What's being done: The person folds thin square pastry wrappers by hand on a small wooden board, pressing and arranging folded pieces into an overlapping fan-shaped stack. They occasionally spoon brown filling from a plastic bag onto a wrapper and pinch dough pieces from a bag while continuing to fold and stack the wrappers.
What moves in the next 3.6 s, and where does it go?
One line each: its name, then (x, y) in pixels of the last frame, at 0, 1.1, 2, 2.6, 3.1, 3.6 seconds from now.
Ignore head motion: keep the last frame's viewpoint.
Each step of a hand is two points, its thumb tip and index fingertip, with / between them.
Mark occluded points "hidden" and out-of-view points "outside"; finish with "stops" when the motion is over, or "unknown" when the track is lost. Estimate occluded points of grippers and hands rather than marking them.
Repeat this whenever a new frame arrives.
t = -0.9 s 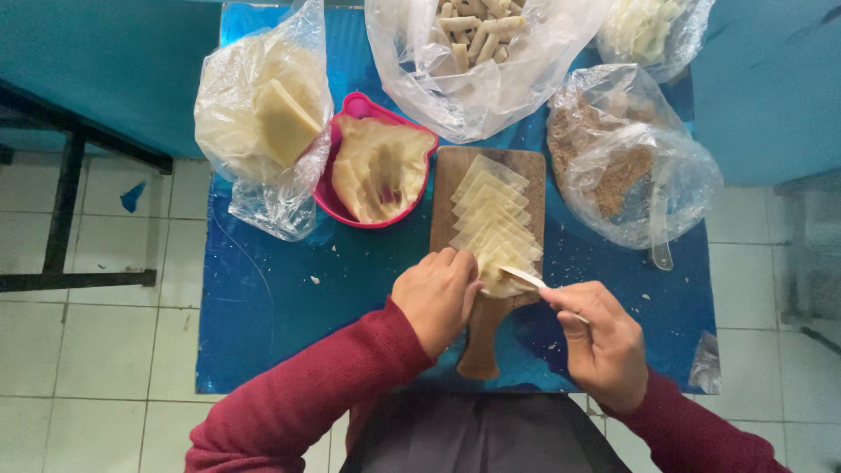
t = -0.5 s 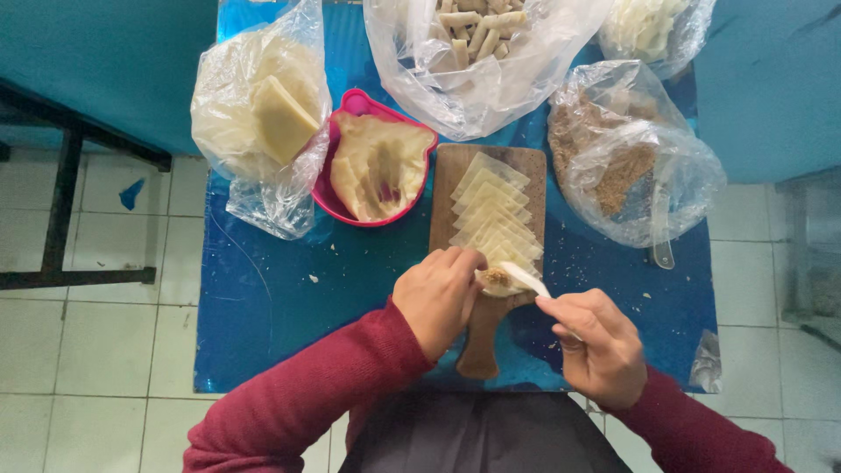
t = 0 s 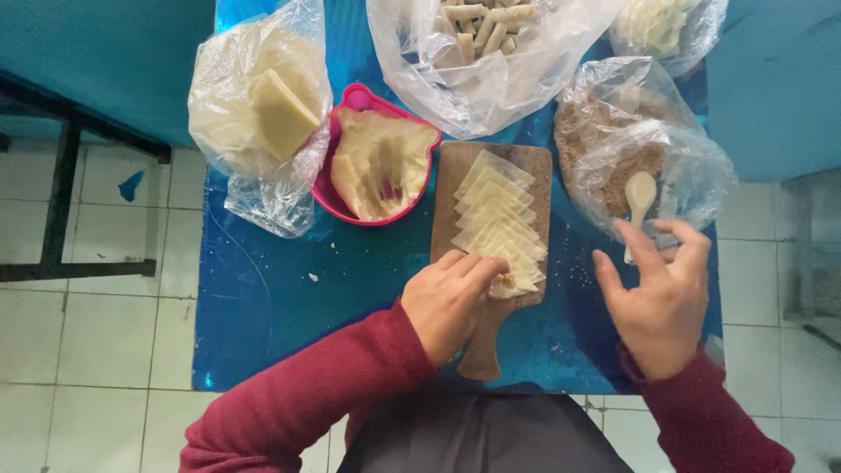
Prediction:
thin pastry wrapper with brown filling: (506, 281) (489, 285) (488, 278) (491, 281) (501, 288) (501, 291)
left hand: (482, 294)/(503, 268) (462, 291)/(483, 266) (478, 274)/(481, 256) (469, 284)/(480, 268) (482, 295)/(487, 282) (477, 307)/(492, 286)
right hand: (597, 261)/(617, 232) (498, 306)/(502, 280) (488, 301)/(495, 286) (508, 300)/(511, 291) (517, 303)/(519, 287) (520, 310)/(517, 288)

